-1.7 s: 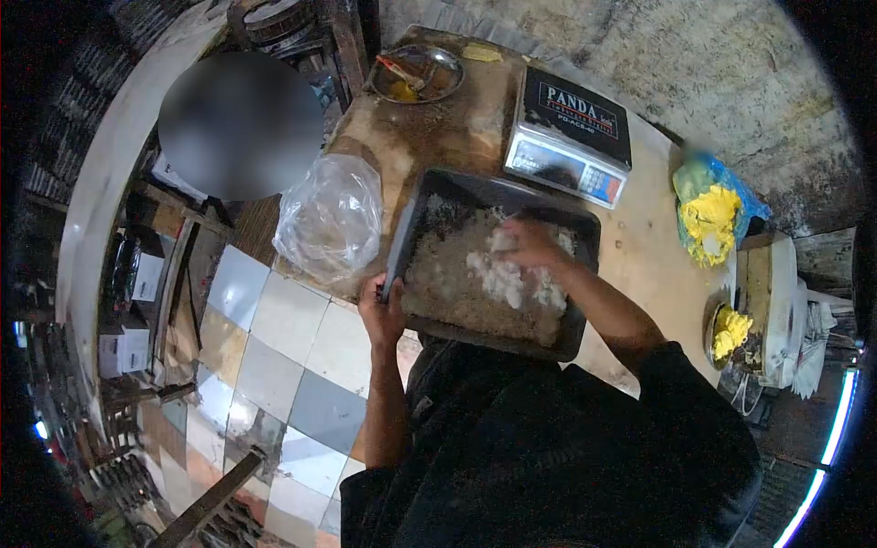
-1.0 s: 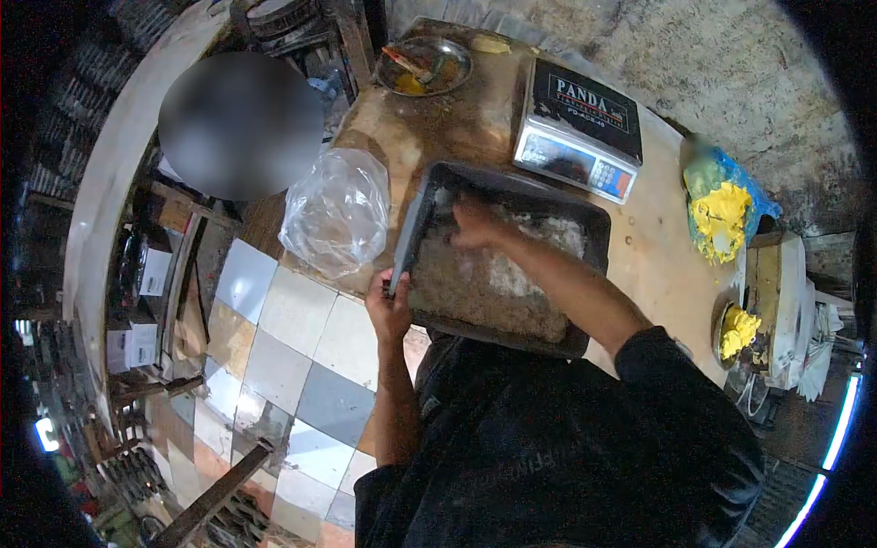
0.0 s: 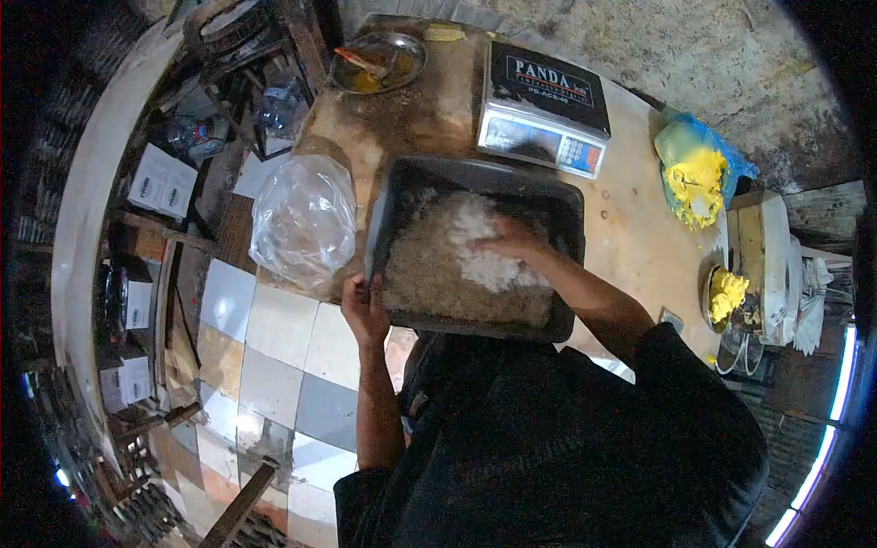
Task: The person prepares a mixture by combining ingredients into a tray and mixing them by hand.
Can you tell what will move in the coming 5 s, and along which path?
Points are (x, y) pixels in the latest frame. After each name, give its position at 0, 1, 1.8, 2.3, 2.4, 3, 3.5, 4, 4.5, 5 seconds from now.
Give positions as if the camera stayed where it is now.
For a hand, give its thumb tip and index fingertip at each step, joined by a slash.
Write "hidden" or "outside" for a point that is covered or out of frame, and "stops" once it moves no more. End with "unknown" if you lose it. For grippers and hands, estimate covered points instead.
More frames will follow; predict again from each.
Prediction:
right hand: (472, 249)/(493, 214) (479, 282)/(458, 236) (497, 273)/(474, 246) (468, 293)/(461, 267) (483, 313)/(468, 287) (509, 290)/(488, 275) (452, 282)/(448, 273) (433, 303)/(423, 293) (483, 317)/(466, 307) (519, 305)/(513, 299)

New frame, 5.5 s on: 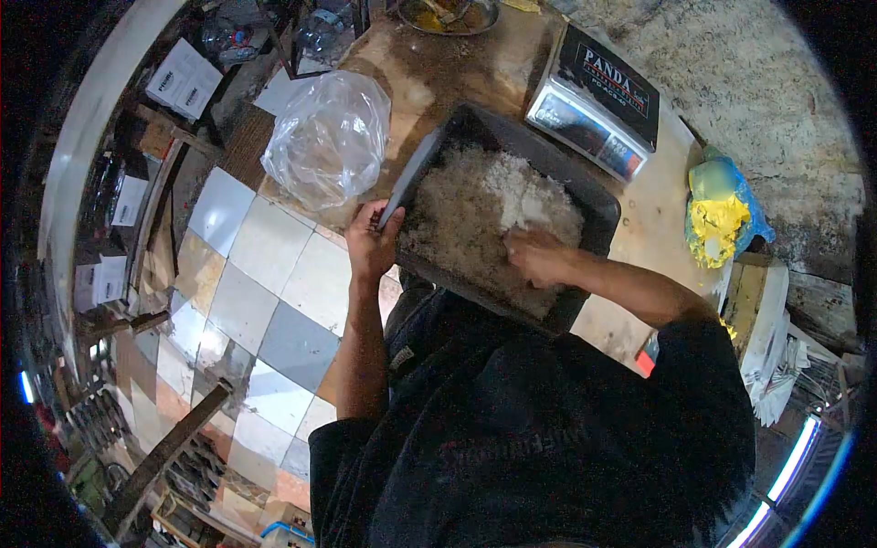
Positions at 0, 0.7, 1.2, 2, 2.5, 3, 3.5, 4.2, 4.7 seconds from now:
left hand: (399, 210)/(393, 207) (400, 212)/(393, 208) (400, 211)/(394, 209) (405, 220)/(398, 215) (411, 238)/(399, 242) stops
right hand: (533, 281)/(511, 259) (517, 284)/(499, 267) (503, 267)/(490, 241) (515, 232)/(510, 200) (510, 224)/(535, 185) (480, 229)/(471, 191) (484, 211)/(493, 186) (525, 198)/(543, 190) (527, 207)/(517, 201)

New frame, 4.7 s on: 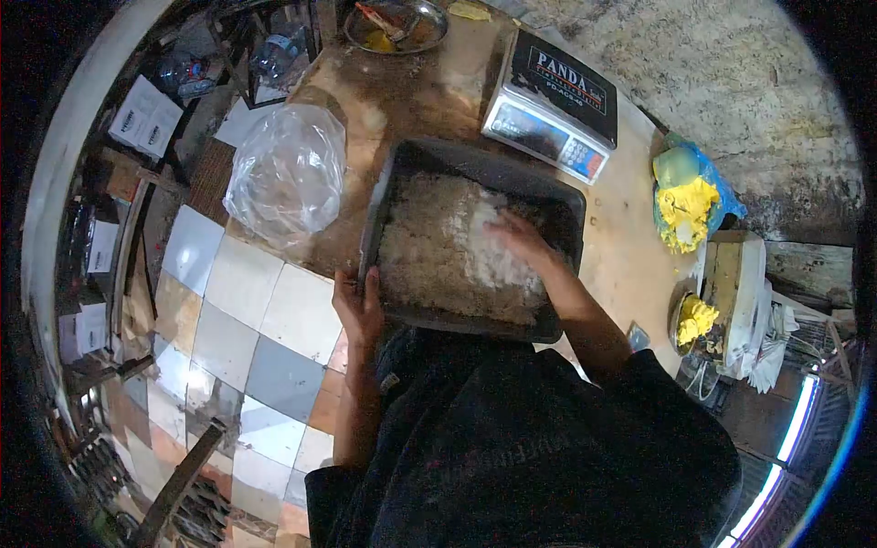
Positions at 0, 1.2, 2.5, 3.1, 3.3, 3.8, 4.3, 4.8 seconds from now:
right hand: (490, 221)/(480, 216) (509, 260)/(512, 218) (501, 289)/(504, 282) (495, 278)/(484, 280) (507, 254)/(494, 256) (465, 262)/(478, 244) (444, 284)/(447, 226) (429, 290)/(415, 239)

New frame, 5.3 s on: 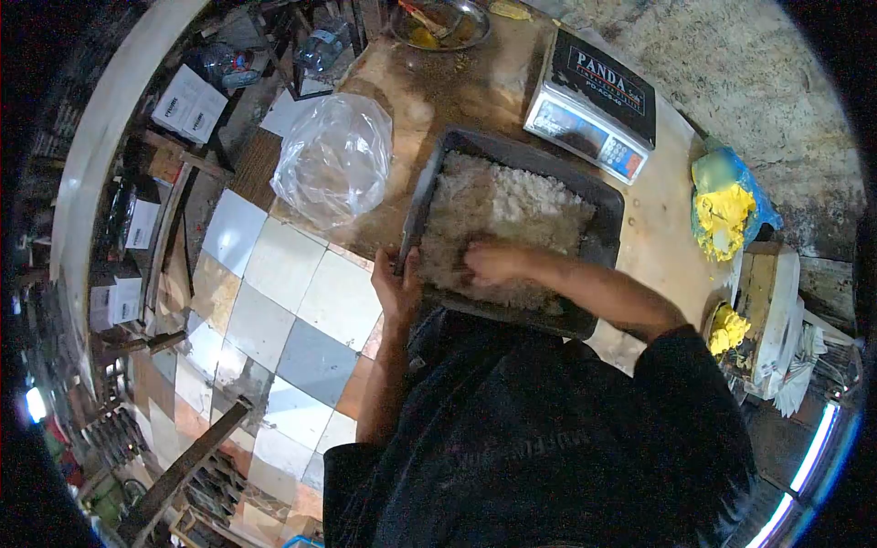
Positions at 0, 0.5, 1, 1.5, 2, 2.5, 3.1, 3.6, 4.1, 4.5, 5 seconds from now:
right hand: (482, 284)/(470, 265) (469, 286)/(461, 273) (488, 257)/(471, 223) (501, 267)/(482, 239) (549, 261)/(552, 223) (496, 254)/(500, 208) (490, 292)/(469, 256) (550, 247)/(545, 217) (466, 220)/(467, 188) (549, 262)/(543, 228) (498, 295)/(483, 268)

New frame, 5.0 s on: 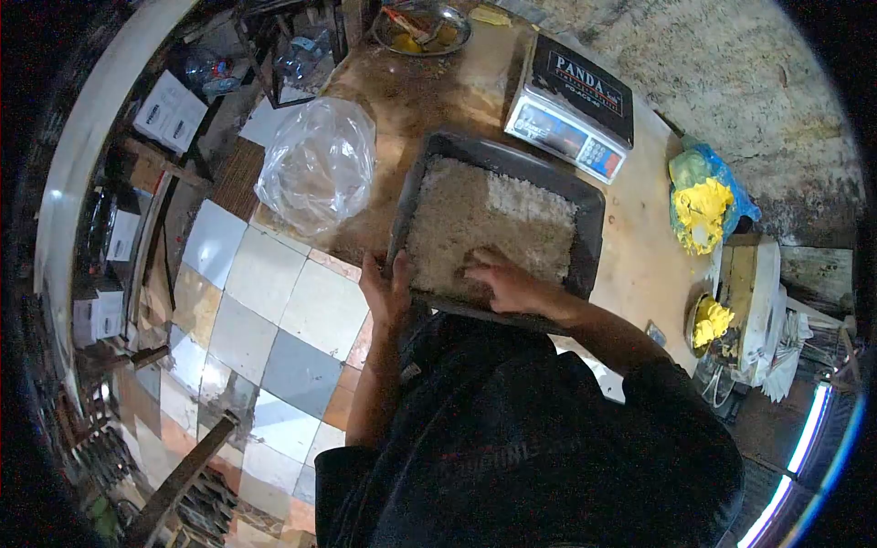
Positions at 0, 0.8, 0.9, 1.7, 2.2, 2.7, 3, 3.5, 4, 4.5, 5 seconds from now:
dark gray plastic mixing tray: (496, 232) (496, 235) (495, 235) (479, 245) (490, 248) (197, 223) (100, 237) (66, 223) (58, 224) (58, 224) hidden
left hand: (401, 255)/(393, 261) (401, 255)/(394, 259) (405, 253)/(398, 255) (422, 310)/(409, 319) (410, 296)/(397, 281) (129, 327)/(120, 304) (66, 334)/(60, 323) (43, 286)/(42, 284) (62, 316)/(63, 323) (287, 361)/(291, 350) (422, 401)/(425, 392)
right hand: (485, 295)/(469, 268) (500, 251)/(509, 221) (475, 271)/(476, 232) (556, 273)/(563, 239) (589, 256)/(585, 248) (343, 136)/(379, 118) (115, 169)/(125, 147) (58, 178)/(66, 170) unknown

